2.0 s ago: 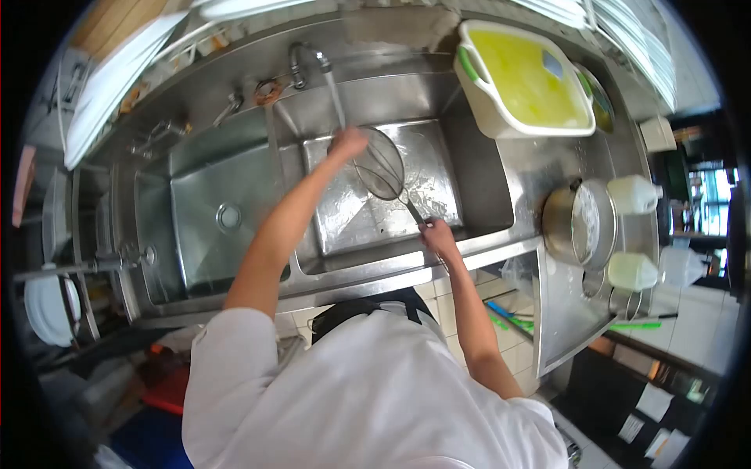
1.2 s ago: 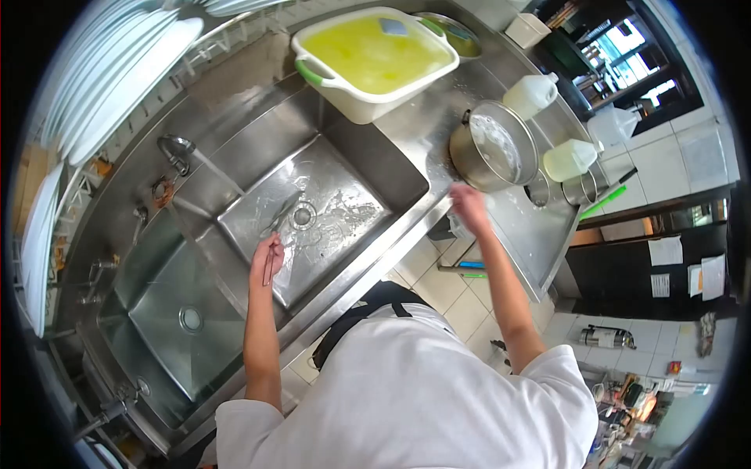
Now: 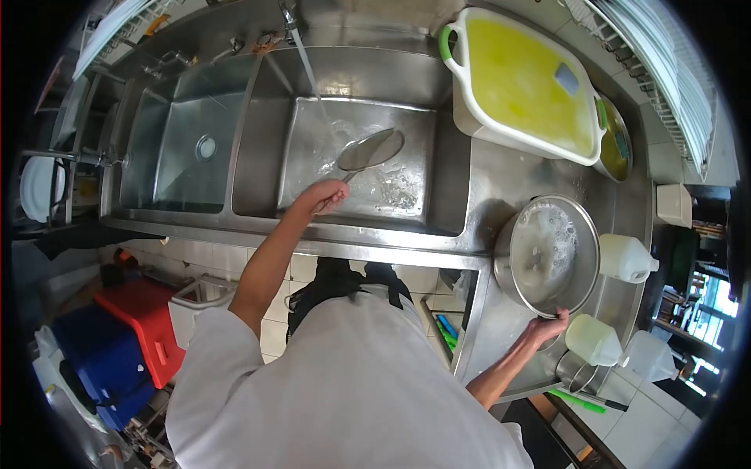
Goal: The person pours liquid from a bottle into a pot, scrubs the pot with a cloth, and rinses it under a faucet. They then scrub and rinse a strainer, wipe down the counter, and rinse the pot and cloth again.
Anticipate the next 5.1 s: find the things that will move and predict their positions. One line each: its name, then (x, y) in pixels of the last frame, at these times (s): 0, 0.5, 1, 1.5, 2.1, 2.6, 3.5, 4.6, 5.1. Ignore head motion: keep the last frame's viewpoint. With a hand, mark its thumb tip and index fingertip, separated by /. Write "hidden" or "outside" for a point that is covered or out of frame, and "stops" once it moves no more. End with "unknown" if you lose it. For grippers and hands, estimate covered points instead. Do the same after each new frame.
wire mesh strainer: (370, 150) (391, 175) (377, 180) (332, 151) (281, 148) (290, 135) (275, 153) (262, 151) (264, 158)
large steel pot: (547, 257) (540, 233) (523, 221) (512, 219) (458, 198) (378, 160) (401, 112) (353, 123) (330, 120)
left hand: (346, 190)/(334, 190) (375, 205)/(383, 213) (386, 216)/(381, 218) (345, 186)/(335, 188) (290, 185)/(289, 184) (304, 183)/(306, 180) (270, 184)/(266, 185) (256, 210)/(256, 198) (251, 207)/(258, 204)
right hand: (562, 308)/(559, 313) (565, 284)/(563, 284) (553, 271)/(551, 273) (539, 265)/(539, 270) (493, 236)/(495, 232) (392, 140)/(397, 151) (366, 108)/(390, 116) (360, 133)/(361, 134) (313, 85)/(313, 85)

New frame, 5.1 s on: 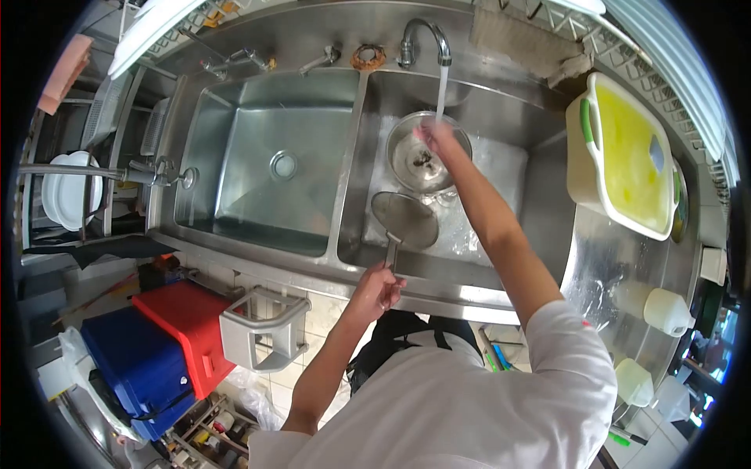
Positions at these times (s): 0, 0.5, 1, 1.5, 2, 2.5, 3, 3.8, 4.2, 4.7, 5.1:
wire mesh strainer: (404, 219) (444, 228) (513, 220) (540, 244) (545, 356) (498, 347) (531, 281) hidden hidden hidden hidden
left hand: (390, 277)/(395, 271) (451, 276)/(452, 275) (506, 285)/(505, 292) (419, 245)/(421, 244) (479, 307)/(483, 296) (509, 327)/(511, 312) (509, 316)/(507, 305) (494, 267)/(489, 258) (483, 62)/(478, 47) (464, 50)/(479, 33) (470, 195)/(470, 195)
right hand: (427, 121)/(426, 121) (494, 182)/(490, 182) (512, 261)/(505, 264) (534, 322)/(530, 328) (480, 421)/(486, 417) (449, 388)/(455, 385) (519, 292)/(521, 288) (429, 414)/(426, 412) (437, 421)/(443, 422) (453, 433)/(458, 434) (517, 424)/(521, 423)

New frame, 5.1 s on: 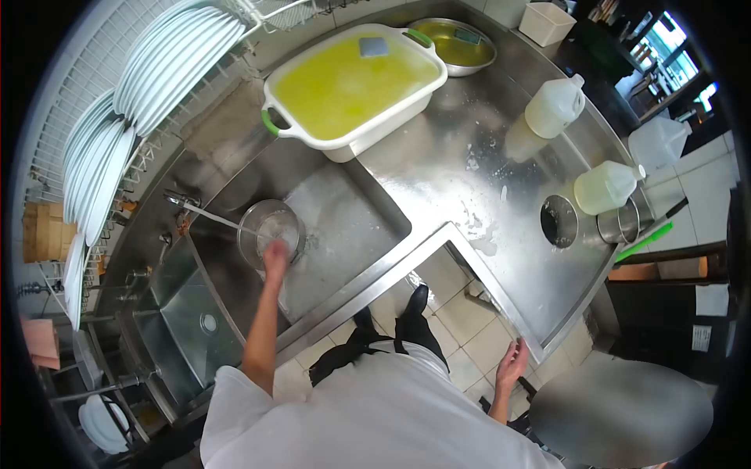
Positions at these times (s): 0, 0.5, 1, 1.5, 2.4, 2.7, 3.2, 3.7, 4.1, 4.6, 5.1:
beige cleaning cloth: (225, 129) (225, 129) (218, 129) (253, 203) (560, 303) (556, 293) (495, 210) (428, 185) (399, 211) (463, 138) (371, 184)
left hand: (279, 242)/(283, 240) (278, 310)/(276, 305) (261, 307)/(260, 302) (256, 237)/(262, 232) (543, 321)/(546, 314) (530, 313)/(530, 311) (479, 259)/(480, 256) (298, 303)/(298, 300) (290, 302)/(289, 301) (291, 304)/(289, 302) (305, 301)/(296, 300)
right hand: (512, 346)/(519, 340) (461, 247)/(466, 233) (230, 118)/(230, 122) (259, 204)/(260, 196) (558, 308)/(572, 308) (548, 293)/(566, 288) (496, 221)/(501, 197) (435, 187)/(422, 177) (420, 191)/(414, 190) (471, 117)/(467, 113) (374, 160)/(369, 159)

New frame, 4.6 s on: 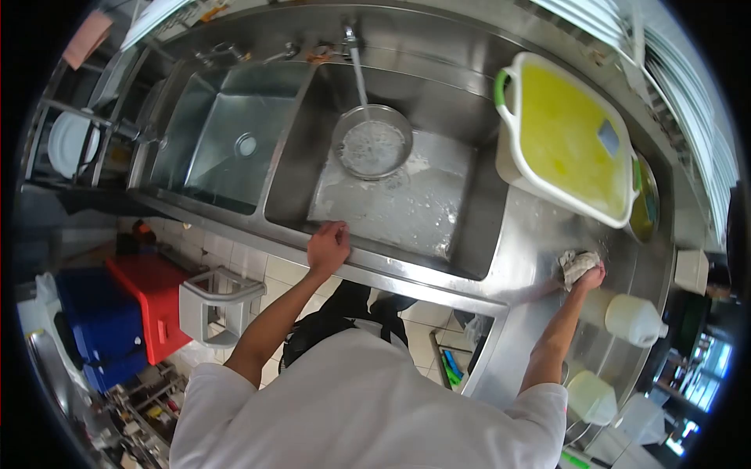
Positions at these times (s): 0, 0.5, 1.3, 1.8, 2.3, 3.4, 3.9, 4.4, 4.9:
beige cleaning cloth: (577, 267) (503, 222) (492, 400) (522, 326) (434, 186) (384, 138) (378, 144) (375, 148) (392, 129)
left hand: (345, 229)/(344, 226) (358, 240)/(350, 229) (487, 295)/(488, 248) (397, 167)/(391, 170) (379, 93)/(387, 97) (380, 136)/(383, 131) (372, 134)/(372, 133) (372, 158)/(370, 156) (390, 90)/(375, 89)
right hand: (597, 263)/(597, 256) (523, 210)/(521, 203) (510, 413)/(520, 406) (533, 322)/(550, 324) (470, 171)/(474, 168) (426, 235)/(436, 235) (430, 239)/(436, 239) (420, 240)/(425, 243) (382, 192)/(400, 183)

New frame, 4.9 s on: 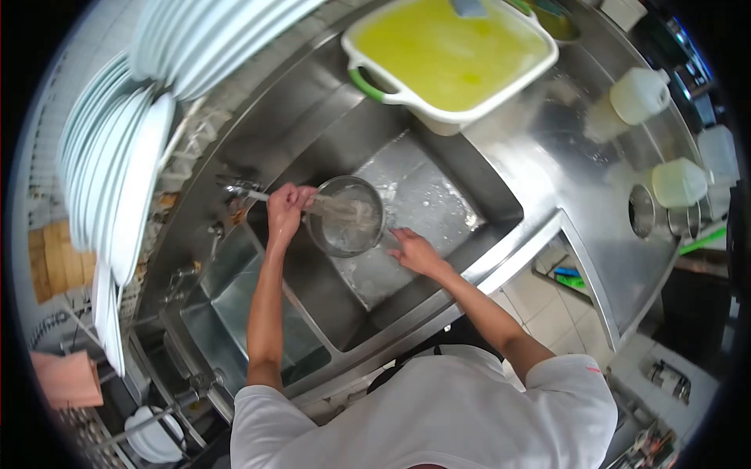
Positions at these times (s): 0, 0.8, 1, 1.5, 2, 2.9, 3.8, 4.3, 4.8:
beige cleaning cloth: (340, 211) (306, 213) (321, 202) (358, 231) (315, 213) (436, 235) (583, 92) (533, 151) (433, 280)
left hand: (304, 189)/(294, 202) (326, 213)/(309, 191) (336, 215)/(330, 202) (352, 234)/(360, 227) (294, 204)/(305, 195) (439, 204)/(439, 209) (508, 228)/(506, 228) (453, 288)/(437, 278) (371, 320)/(376, 317)
right hand: (390, 251)/(392, 229) (303, 207)/(308, 205) (313, 181)/(313, 184) (347, 197)/(336, 212) (324, 202)/(316, 201) (454, 245)/(447, 228) (589, 73)/(594, 72) (530, 159)/(522, 145) (421, 276)/(404, 283)

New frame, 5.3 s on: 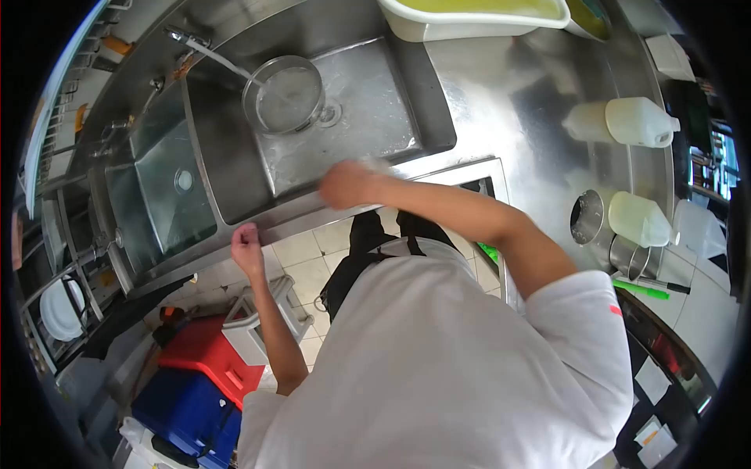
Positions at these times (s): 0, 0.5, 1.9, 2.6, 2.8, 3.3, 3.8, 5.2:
beige cleaning cloth: (366, 171) (527, 177) (451, 129) (560, 290) (586, 279) (611, 255) (629, 186) (586, 242)
jug of yellowish liquid: (640, 219) (640, 219) (640, 219) (640, 219) (640, 219) (641, 224) (578, 149) (656, 208)
left hand: (247, 227)/(247, 224) (396, 177)/(394, 134) (357, 161)/(352, 149) (603, 210)/(607, 208) (651, 264)/(661, 255) (663, 237)/(658, 228) (609, 157)/(586, 140) (647, 196)/(646, 185)
right hand: (339, 201)/(339, 195) (542, 196)/(536, 184) (482, 118)/(485, 119) (566, 284)/(574, 299) (594, 275)/(599, 289) (610, 251)/(618, 251) (627, 182)/(634, 177) (596, 249)/(595, 255)

